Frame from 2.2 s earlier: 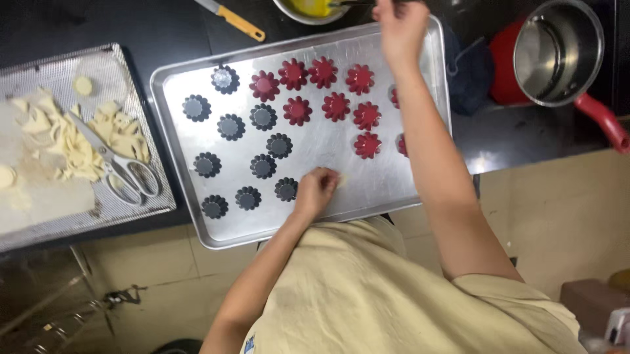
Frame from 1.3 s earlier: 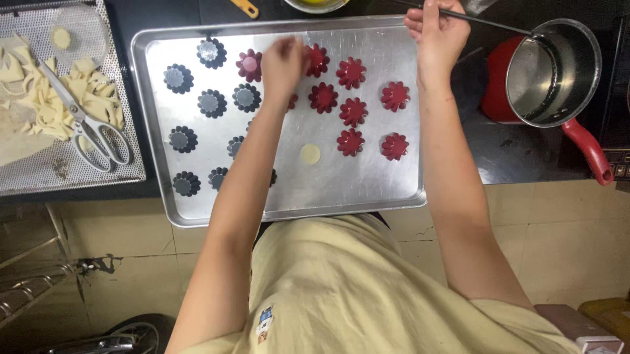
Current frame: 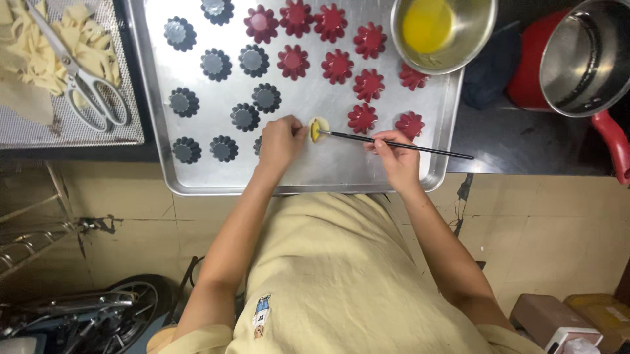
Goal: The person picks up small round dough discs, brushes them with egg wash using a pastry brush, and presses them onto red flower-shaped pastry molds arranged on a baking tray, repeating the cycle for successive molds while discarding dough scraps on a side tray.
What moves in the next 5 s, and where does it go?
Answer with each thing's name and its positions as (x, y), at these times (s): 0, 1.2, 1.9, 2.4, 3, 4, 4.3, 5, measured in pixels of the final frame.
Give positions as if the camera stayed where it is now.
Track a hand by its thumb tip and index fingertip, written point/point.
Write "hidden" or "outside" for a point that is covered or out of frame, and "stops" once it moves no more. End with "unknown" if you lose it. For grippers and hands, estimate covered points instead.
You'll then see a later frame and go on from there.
black-handled pastry brush: (392, 144) (444, 132) (447, 127) (444, 125) (429, 99) (447, 131) (453, 136) (464, 150)
round dough disc: (320, 127) (327, 125) (335, 130) (326, 109) (375, 114) stops
sheet of parchment paper: (24, 96) (24, 96) (24, 96) (24, 96) (24, 96) (24, 96) outside outside
left hand: (305, 130)/(298, 129) (320, 128)/(318, 122) (323, 149)/(329, 137) (318, 108)/(319, 111) (154, 60)/(154, 57) outside outside outside
right hand: (378, 142)/(375, 138) (430, 124)/(426, 123) (435, 119)/(431, 117) (433, 118)/(429, 116) (423, 94)/(419, 91) (437, 119)/(432, 121) (444, 123)/(439, 124) (456, 139)/(454, 135)

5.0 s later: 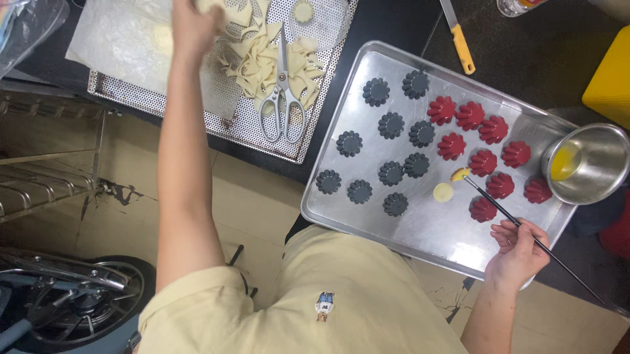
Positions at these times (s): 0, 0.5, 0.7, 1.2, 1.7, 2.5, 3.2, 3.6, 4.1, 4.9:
black-handled pastry brush: (530, 235) (519, 229) (518, 231) (531, 226) (598, 235) (530, 199) (558, 211) (558, 209) (559, 210) (589, 217)
round dough disc: hidden hidden hidden hidden (346, 109) (542, 214) (532, 206) (527, 203) (530, 203) (521, 209)
kitchen scissors: (282, 90) (279, 97) (260, 98) (184, 81) (228, 62) stops
left hand: (221, 3)/outside (286, 59)/(275, 58) (241, 52)/(240, 52) (153, 29)/(155, 57) (283, 86)/(288, 78) (460, 210)/(466, 192) (450, 206)/(456, 192) (449, 203)/(460, 187) (452, 196)/(461, 187) (442, 193)/(450, 190)
right hand: (525, 225)/(523, 222) (517, 219)/(514, 217) (516, 222)/(513, 219) (541, 227)/(534, 222) (619, 238)/(601, 232) (549, 200)/(539, 201) (576, 213)/(565, 212) (577, 211)/(565, 209) (576, 212)/(565, 211) (607, 217)/(593, 214)

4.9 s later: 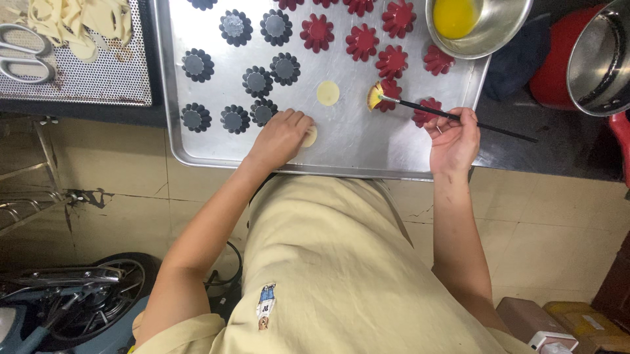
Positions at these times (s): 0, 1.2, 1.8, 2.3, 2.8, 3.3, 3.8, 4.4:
black-handled pastry brush: (453, 116) (439, 137) (451, 142) (480, 145) (442, 143) (480, 151) (475, 145) (480, 150)
round dough disc: (328, 93) (328, 93) (328, 93) (328, 93) (328, 93) (340, 104) (341, 105) (358, 105)
round dough disc: (309, 135) (367, 136) stops
left hand: (300, 133)/(304, 128) (345, 121)/(338, 121) (341, 124)/(342, 118) (356, 131)/(358, 124) (342, 123)/(340, 121) (335, 110)/(337, 98) (335, 102)/(338, 96) (352, 125)/(358, 115)
right hand: (469, 111)/(456, 112) (431, 130)/(424, 134) (439, 131)/(433, 133) (478, 134)/(468, 138) (431, 134)/(425, 137) (475, 141)/(466, 144) (471, 134)/(461, 138) (475, 138)/(465, 141)

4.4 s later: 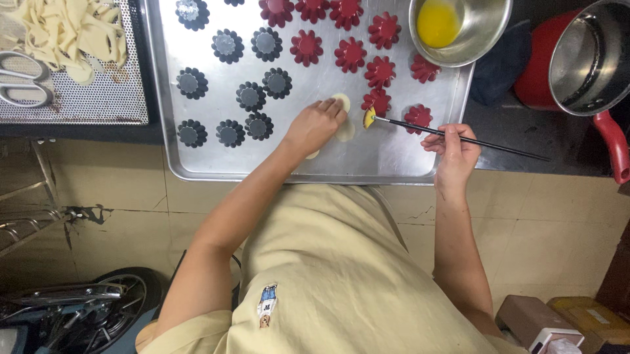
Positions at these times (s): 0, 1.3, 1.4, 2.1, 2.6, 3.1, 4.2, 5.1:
black-handled pastry brush: (458, 138) (451, 158) (455, 161) (489, 153) (496, 148) (495, 151) (481, 157) (427, 171)
round dough disc: (341, 102) (371, 139) (370, 140) (371, 139) (362, 145) (353, 153) (288, 152) (310, 125)
left hand: (333, 120)/(338, 110) (360, 141)/(356, 138) (360, 140)/(356, 136) (358, 139)/(363, 131) (359, 144)/(366, 135) (343, 152)/(350, 143) (283, 149)/(278, 149) (304, 130)/(305, 125)
right hand: (452, 126)/(443, 130) (439, 149)/(432, 152) (443, 152)/(438, 153) (480, 140)/(473, 144) (490, 135)/(481, 139) (490, 137)/(481, 140) (477, 146)/(468, 148) (436, 166)/(425, 167)

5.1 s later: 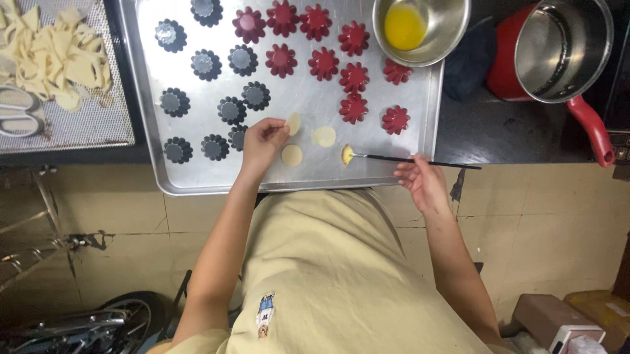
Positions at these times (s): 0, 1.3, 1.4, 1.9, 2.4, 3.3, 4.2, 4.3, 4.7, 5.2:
round dough disc: (292, 124) (364, 120) (364, 116) (363, 119) (365, 116) (368, 112) stops
left hand: (287, 129)/(288, 125) (358, 118)/(357, 117) (357, 117)/(355, 117) (357, 120)/(349, 117) (359, 118)/(352, 116) (354, 104)/(354, 109) (358, 93)/(357, 108) (357, 94)/(357, 108) (367, 102)/(357, 108) (364, 106)/(355, 106)
right hand: (419, 155)/(410, 157) (372, 123)/(371, 124) (370, 119)/(373, 120) (370, 119)/(372, 119) (370, 117)/(375, 118) (365, 107)/(377, 115) (366, 102)/(380, 114) (366, 101)/(380, 113) (367, 104)/(377, 110) (366, 104)/(377, 108)

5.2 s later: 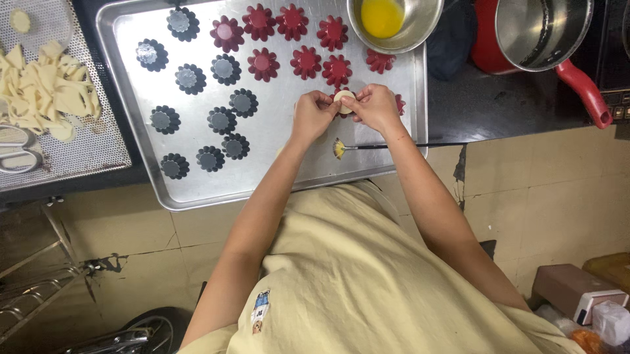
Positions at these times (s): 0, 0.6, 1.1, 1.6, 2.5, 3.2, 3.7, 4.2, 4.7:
red flower-shaped mold: (400, 103) (400, 103) (400, 103) (400, 103) (400, 103) (400, 103) (386, 114) (349, 137) (350, 117)
left hand: (341, 100)/(333, 102) (333, 92)/(334, 102) (343, 101)/(333, 104) (340, 97)/(333, 105) (340, 98)/(330, 110) (345, 108)/(327, 113) (316, 105)/(308, 118) (341, 140)/(346, 140) (319, 126)/(325, 123)
right hand: (343, 98)/(356, 101) (342, 98)/(356, 102) (345, 99)/(357, 100) (347, 92)/(357, 102) (343, 102)/(356, 105) (383, 130)/(402, 95) (381, 131)/(391, 103) (344, 162)/(353, 128) (345, 138)/(357, 104)

